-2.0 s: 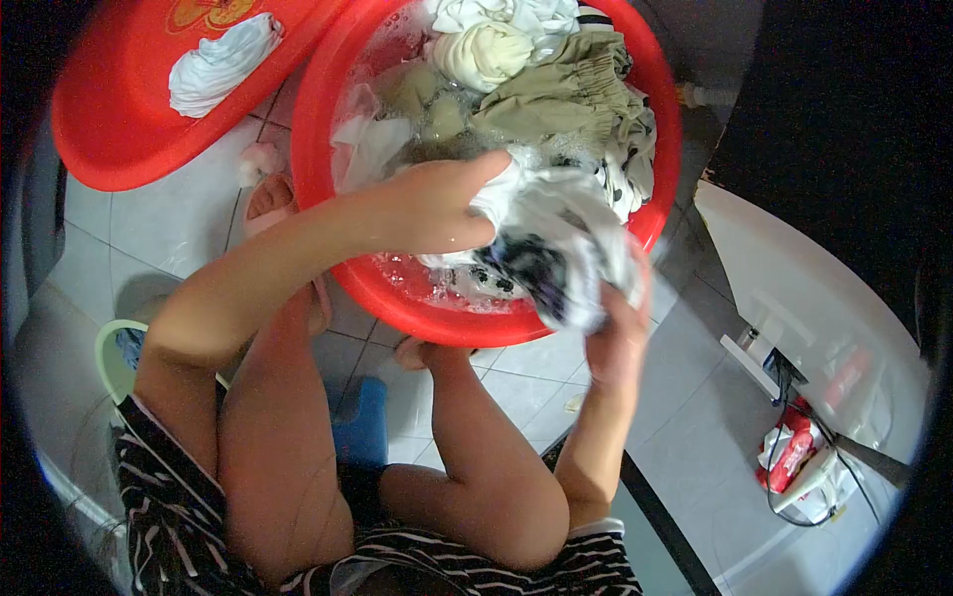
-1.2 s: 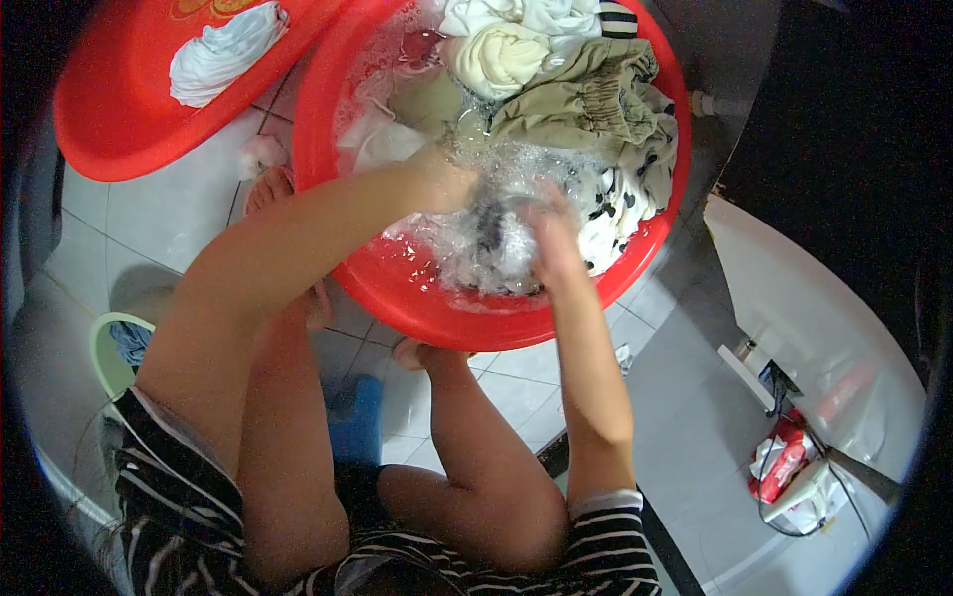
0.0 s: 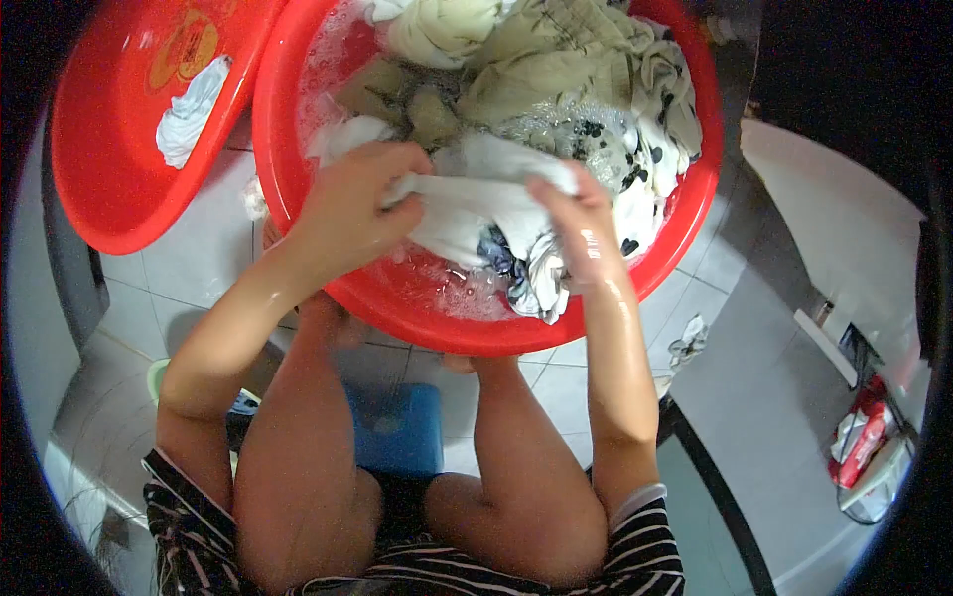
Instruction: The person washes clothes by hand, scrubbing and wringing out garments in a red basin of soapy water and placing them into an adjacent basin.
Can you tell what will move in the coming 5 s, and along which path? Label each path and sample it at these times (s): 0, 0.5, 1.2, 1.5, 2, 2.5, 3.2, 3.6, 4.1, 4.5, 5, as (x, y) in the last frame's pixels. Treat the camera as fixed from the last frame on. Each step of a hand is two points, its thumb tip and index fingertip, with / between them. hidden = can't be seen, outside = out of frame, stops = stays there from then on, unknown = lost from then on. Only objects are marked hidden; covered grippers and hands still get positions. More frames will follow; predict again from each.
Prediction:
white T-shirt with dark print and lettering: (484, 221) (464, 208) (532, 208) (492, 272) (492, 228) (514, 193) (502, 227) (483, 247) (471, 230) (488, 221) (505, 217)
left hand: (407, 219)/(413, 182) (458, 180)/(443, 157) (555, 244)/(528, 226) (517, 229)/(489, 210) (466, 193)/(469, 171) (533, 242)/(518, 222) (490, 188)/(487, 158) (474, 200)/(479, 162) (519, 167)/(494, 168) (489, 129)/(492, 129) (417, 208)/(432, 143)
right hand: (522, 182)/(523, 176) (493, 188)/(504, 168) (542, 195)/(507, 185) (500, 222)/(455, 227) (511, 204)/(522, 182) (498, 156)/(483, 143) (544, 202)/(551, 180) (507, 177)/(506, 161) (501, 174)/(472, 182) (528, 215)/(546, 185) (538, 269)/(553, 219)

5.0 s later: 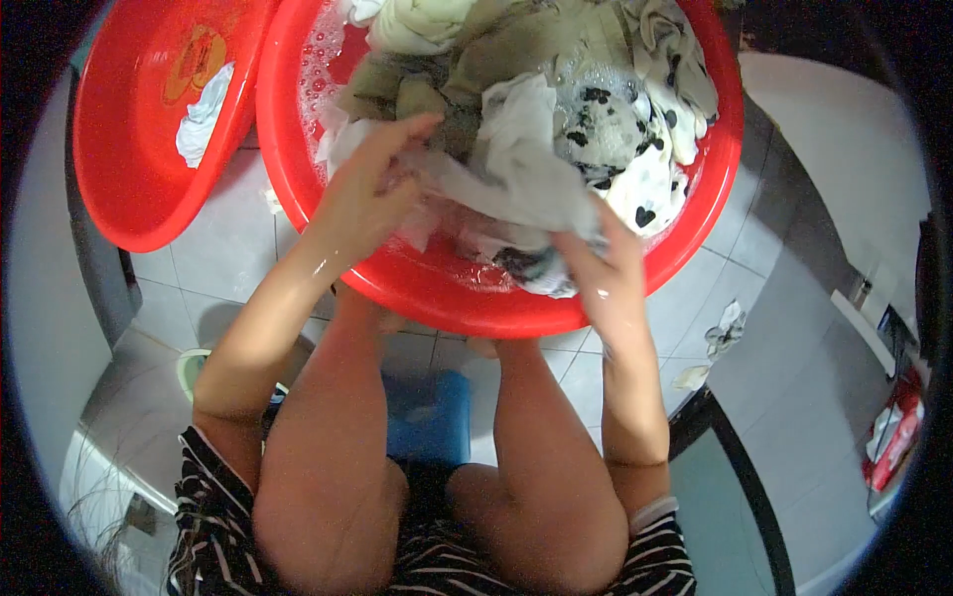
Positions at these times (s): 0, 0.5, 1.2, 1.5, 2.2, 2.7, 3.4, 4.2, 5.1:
white T-shirt with dark print and lettering: (514, 186) (582, 202) (569, 157) (568, 153) (544, 166) (519, 156) (580, 205) (542, 162) (535, 170)
left hand: (423, 181)/(434, 116) (446, 186)/(452, 156) (497, 126)/(482, 104) (477, 172)/(477, 133) (527, 166)/(499, 156) (449, 103)/(442, 72) (468, 200)/(479, 160) (500, 179)/(497, 141) (500, 165)/(496, 142)
right hand: (552, 239)/(566, 187) (677, 266)/(700, 228) (509, 173)/(525, 128) (510, 195)/(527, 157) (536, 166)/(511, 151) (540, 147)/(526, 152) (658, 226)/(620, 181) (538, 152)/(547, 138) (554, 167)/(549, 147)

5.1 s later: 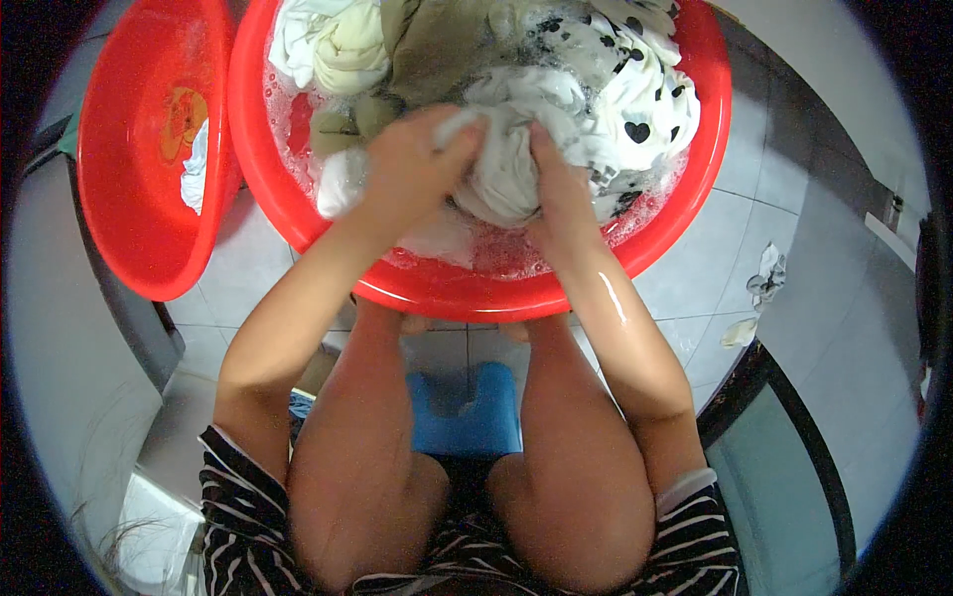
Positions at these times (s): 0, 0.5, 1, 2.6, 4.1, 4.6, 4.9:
white T-shirt with dark print and lettering: (509, 142) (495, 139) (528, 150) (494, 161) (491, 212) (473, 206) (488, 179)
left hand: (469, 145)/(462, 123) (453, 144)/(451, 110) (454, 139)/(448, 97) (436, 124)/(422, 110) (395, 114)/(463, 132) (424, 168)/(463, 165) (405, 156)/(392, 117)
right hand: (528, 134)/(520, 115) (490, 145)/(490, 120) (586, 130)/(540, 115) (514, 143)/(498, 129) (458, 324)/(437, 265) (540, 166)/(513, 150) (579, 168)/(595, 136)

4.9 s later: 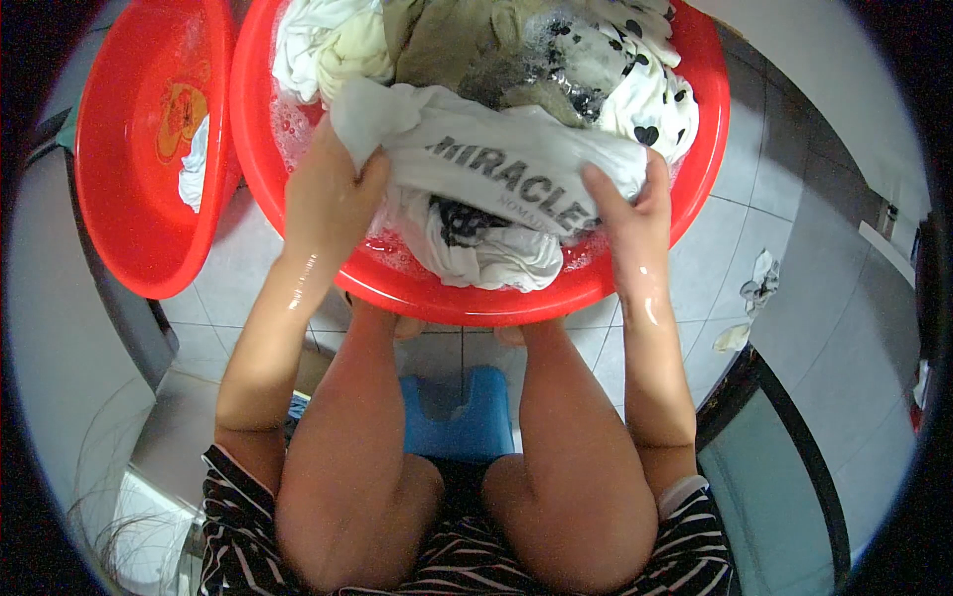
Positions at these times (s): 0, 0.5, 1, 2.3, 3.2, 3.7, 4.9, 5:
white T-shirt with dark print and lettering: (484, 182) (497, 193) (496, 186) (512, 207) (475, 197) (508, 152) (488, 151) (480, 156)
left hand: (401, 158)/(388, 119) (478, 165)/(484, 116) (425, 146)/(420, 96) (530, 160)/(516, 130) (452, 174)/(448, 125) (459, 121)/(462, 81) (477, 168)/(479, 133) (471, 160)/(473, 126)
right hand: (574, 172)/(590, 140) (519, 147)/(537, 113) (618, 164)/(609, 146) (515, 124)/(502, 118) (510, 185)/(519, 128) (514, 153)/(518, 127) (493, 140)/(515, 101) (483, 146)/(497, 107)

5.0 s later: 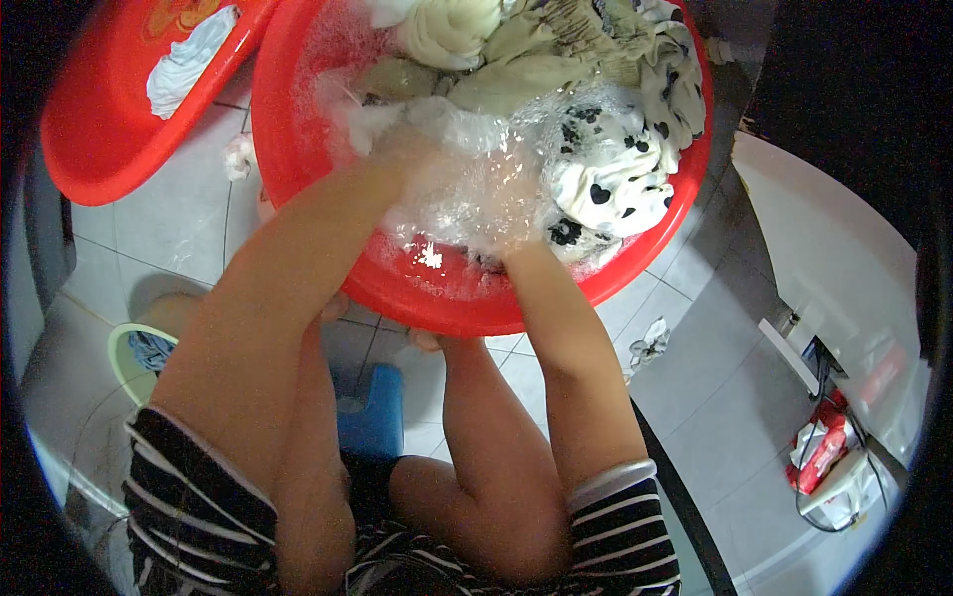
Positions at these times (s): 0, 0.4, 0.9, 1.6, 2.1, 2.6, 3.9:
white T-shirt with dark print and lettering: (462, 171) (522, 191) (461, 179) (464, 207) (492, 188) (462, 180) (467, 167)
left hand: (454, 172)/(467, 142) (464, 187)/(460, 150) (454, 192)/(466, 166) (520, 160)/(509, 151) (450, 173)/(476, 145) (453, 155)/(488, 119) (452, 175)/(458, 152)
right hand: (469, 164)/(495, 134) (588, 222)/(602, 185) (506, 169)/(522, 154) (518, 165)/(485, 152) (564, 203)/(562, 179) (485, 167)/(503, 145) (491, 159)/(503, 147)

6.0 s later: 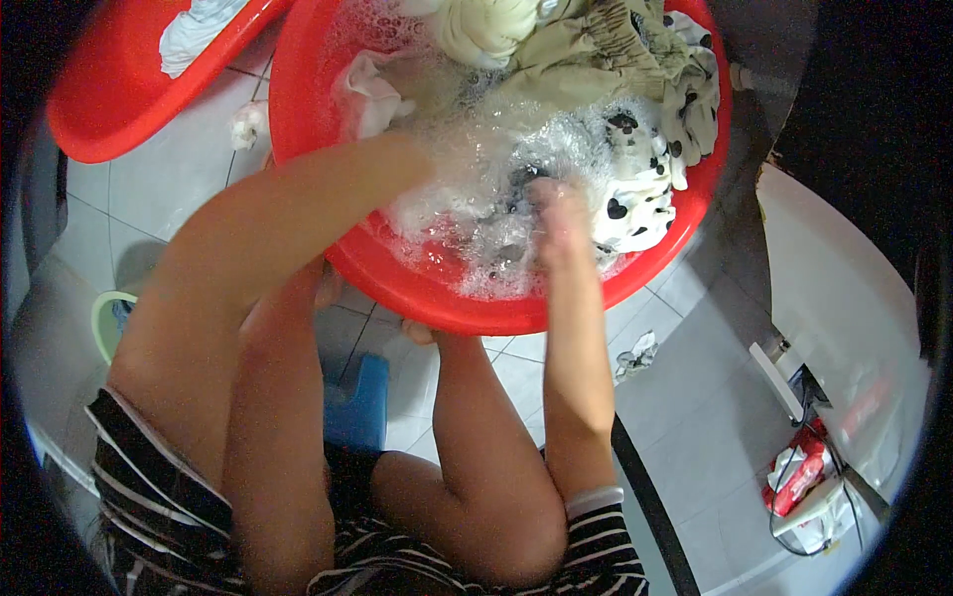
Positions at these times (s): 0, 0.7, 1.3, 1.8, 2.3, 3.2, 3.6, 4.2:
white T-shirt with dark print and lettering: (503, 182) (546, 213) (481, 195) (589, 243) (547, 235) (510, 247) (565, 309) (557, 344)
left hand: (470, 165)/(499, 140) (475, 245)/(511, 181) (470, 171)/(489, 137) (450, 202)/(472, 147) (515, 376)/(562, 332) (549, 215)/(557, 182) (558, 366)/(575, 316) (559, 274)/(554, 270)
right hand: (529, 191)/(538, 168) (566, 260)/(603, 211) (466, 183)/(502, 144) (673, 342)/(679, 267) (594, 277)/(573, 244) (593, 263)/(521, 232) (533, 281)/(541, 224) (565, 372)/(576, 356)

